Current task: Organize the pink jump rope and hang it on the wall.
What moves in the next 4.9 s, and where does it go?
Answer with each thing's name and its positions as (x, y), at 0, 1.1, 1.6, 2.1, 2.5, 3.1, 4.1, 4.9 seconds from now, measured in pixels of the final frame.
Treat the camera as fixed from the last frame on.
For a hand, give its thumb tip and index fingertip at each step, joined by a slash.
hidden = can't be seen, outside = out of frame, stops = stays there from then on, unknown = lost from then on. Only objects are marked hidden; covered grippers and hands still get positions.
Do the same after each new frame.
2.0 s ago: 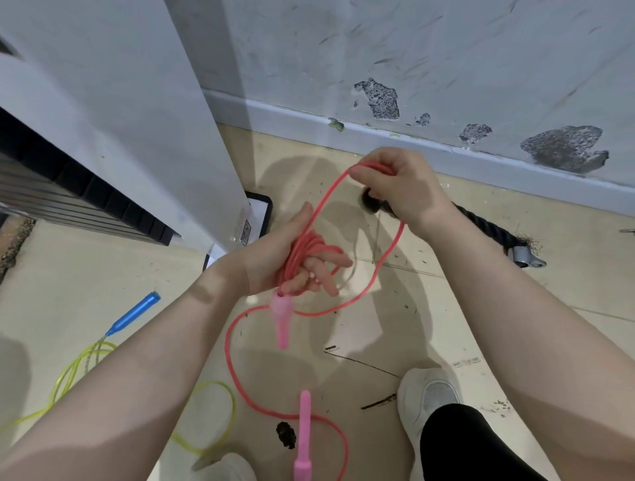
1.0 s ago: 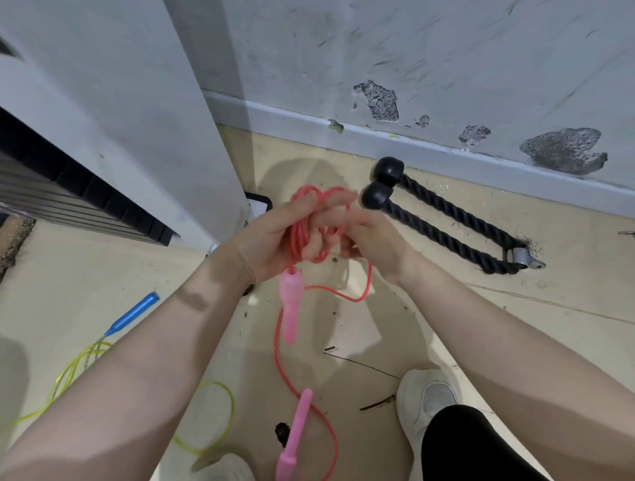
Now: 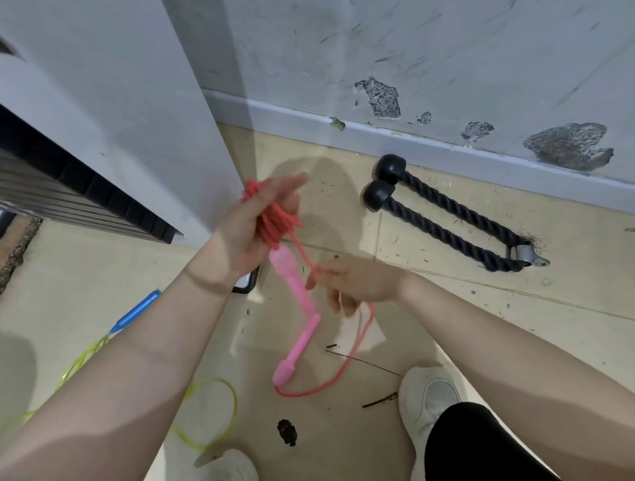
pink jump rope: (275, 223) (287, 223) (346, 230) (304, 217) (320, 223) (336, 210) (341, 194) (316, 235)
left hand: (290, 181)/(303, 183) (314, 233)/(313, 238) (356, 206)/(345, 246) (289, 189)/(276, 211) (316, 229)/(299, 239) (365, 200)/(353, 220) (331, 179)/(337, 196) (308, 219)/(320, 225)
right hand: (312, 279)/(309, 292) (312, 303)/(303, 297) (348, 174)/(357, 192) (336, 206)/(303, 235) (317, 223)/(315, 234) (332, 215)/(339, 232) (341, 185)/(346, 194) (386, 138)/(384, 141)

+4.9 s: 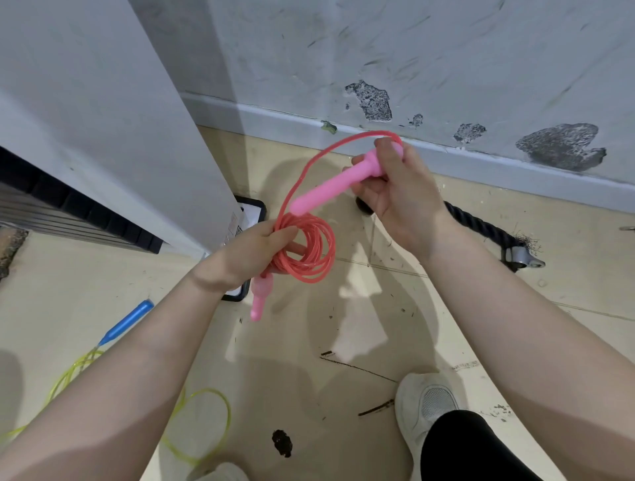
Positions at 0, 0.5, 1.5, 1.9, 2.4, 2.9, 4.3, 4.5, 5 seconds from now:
pink jump rope: (306, 243) (296, 237) (329, 223) (322, 209) (295, 197) (340, 203) hidden hidden hidden
left hand: (298, 226)/(310, 232) (319, 205)/(319, 231) (330, 207)/(349, 225) (312, 196)/(317, 208) (299, 184)/(296, 204) (334, 186)/(331, 191) unknown
right hand: (375, 143)/(373, 147) (303, 220)/(299, 189) (376, 181)/(304, 206) (400, 210)/(368, 235) (299, 218)/(309, 188) (388, 145)/(389, 161) unknown

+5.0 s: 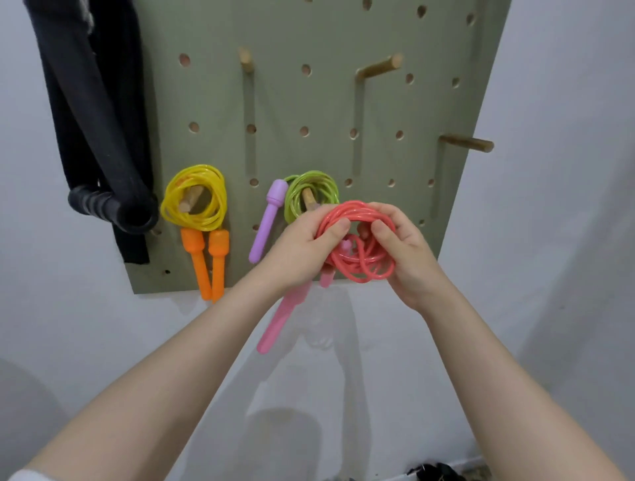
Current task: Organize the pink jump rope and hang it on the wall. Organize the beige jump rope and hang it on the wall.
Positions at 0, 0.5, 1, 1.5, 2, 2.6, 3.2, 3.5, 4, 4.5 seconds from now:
pink jump rope: (355, 243) (480, 165) (460, 148) (447, 152) (468, 146) (461, 152) hidden hidden hidden hidden
left hand: (353, 217)/(362, 217) (471, 144)/(465, 146) (455, 130)/(452, 123) (442, 130)/(450, 109) (467, 155)/(449, 119) (333, 272)/(340, 260) outside unknown
right hand: (366, 220)/(362, 209) (498, 123)/(505, 133) (476, 119)/(474, 132) (466, 127)/(484, 118) (469, 158)/(507, 130) (344, 292)/(344, 301) outside outside unknown

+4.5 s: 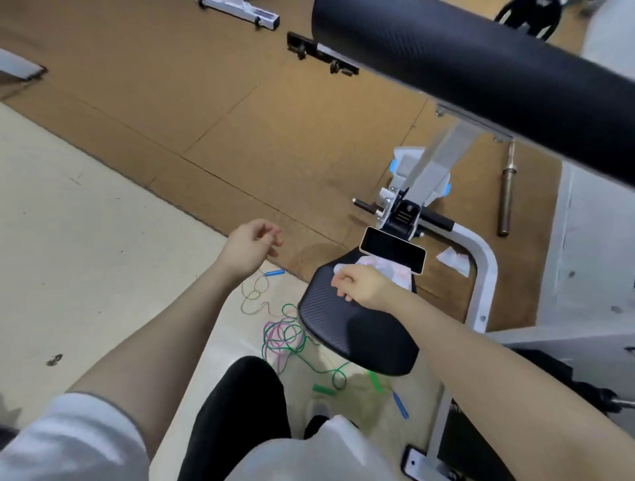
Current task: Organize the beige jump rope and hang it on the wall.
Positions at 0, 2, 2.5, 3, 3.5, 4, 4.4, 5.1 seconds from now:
beige jump rope with blue handles: (256, 293) (252, 270) (252, 269) (250, 272) (246, 275) (258, 272) stops
left hand: (273, 233)/(281, 234) (274, 257)/(279, 260) (270, 269)/(279, 279) (277, 265)/(273, 263) (249, 270)/(244, 269) (283, 252)/(292, 254) (274, 265)/(287, 265) (275, 261)/(283, 268)
right hand: (339, 279)/(337, 290) (260, 289)/(267, 291) (266, 274)/(264, 274) (259, 286)/(268, 284) (269, 293)/(266, 291) (250, 274)/(249, 272) (253, 264)/(247, 264) (247, 271)/(254, 265)

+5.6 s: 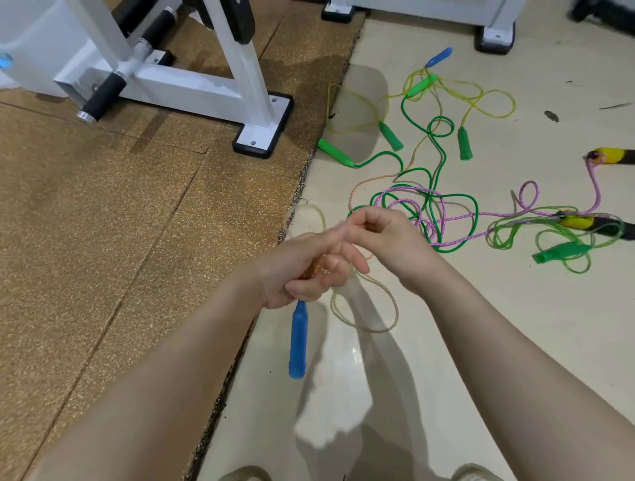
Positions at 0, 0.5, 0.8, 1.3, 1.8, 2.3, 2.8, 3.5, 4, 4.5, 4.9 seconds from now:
beige jump rope with blue handles: (317, 276) (308, 270) (320, 258) (331, 265) (285, 260) (281, 278) (307, 279) (310, 273) (309, 275) (298, 272) (291, 301)
left hand: (353, 217)/(371, 265) (304, 213)/(292, 191) (320, 229)/(323, 208) (361, 291)/(379, 287) (298, 221)/(317, 194) (294, 249)/(277, 214) (338, 245)/(378, 244) (334, 218)/(381, 247) (335, 244)/(347, 259) (322, 236)/(344, 217) (295, 241)/(339, 311)
right hand: (333, 230)/(342, 235) (328, 301)/(318, 292) (347, 254)/(343, 258) (377, 233)/(368, 228) (383, 245)/(377, 250) (318, 317)/(331, 318) (341, 255)/(337, 265) (340, 256)/(341, 278) (317, 326)/(327, 326) (338, 300)/(340, 318) (318, 246)/(324, 252)

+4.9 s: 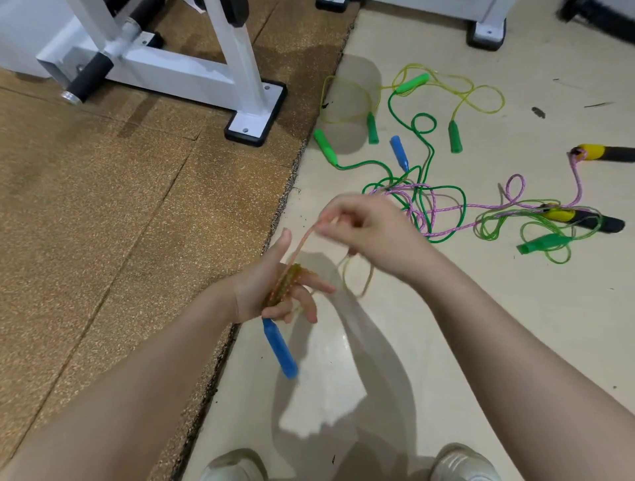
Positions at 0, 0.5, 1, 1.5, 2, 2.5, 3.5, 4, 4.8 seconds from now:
beige jump rope with blue handles: (285, 283) (280, 254) (311, 268) (289, 281) (276, 228) (295, 273) (334, 254) (351, 242) (328, 266)
left hand: (289, 225)/(332, 295) (288, 207)/(297, 215) (326, 215)/(382, 273) (299, 226)/(329, 286) (292, 187)/(306, 176) (319, 225)/(328, 284) (303, 192)/(343, 243) (312, 205)/(360, 226) (325, 242)/(324, 243)
right hand: (312, 228)/(318, 234) (324, 332)/(306, 306) (340, 241)/(337, 255) (305, 270)/(311, 278) (321, 281)/(311, 294) (308, 248)/(310, 246) (334, 217)/(337, 234) (365, 206)/(359, 218) (370, 214)/(360, 231)

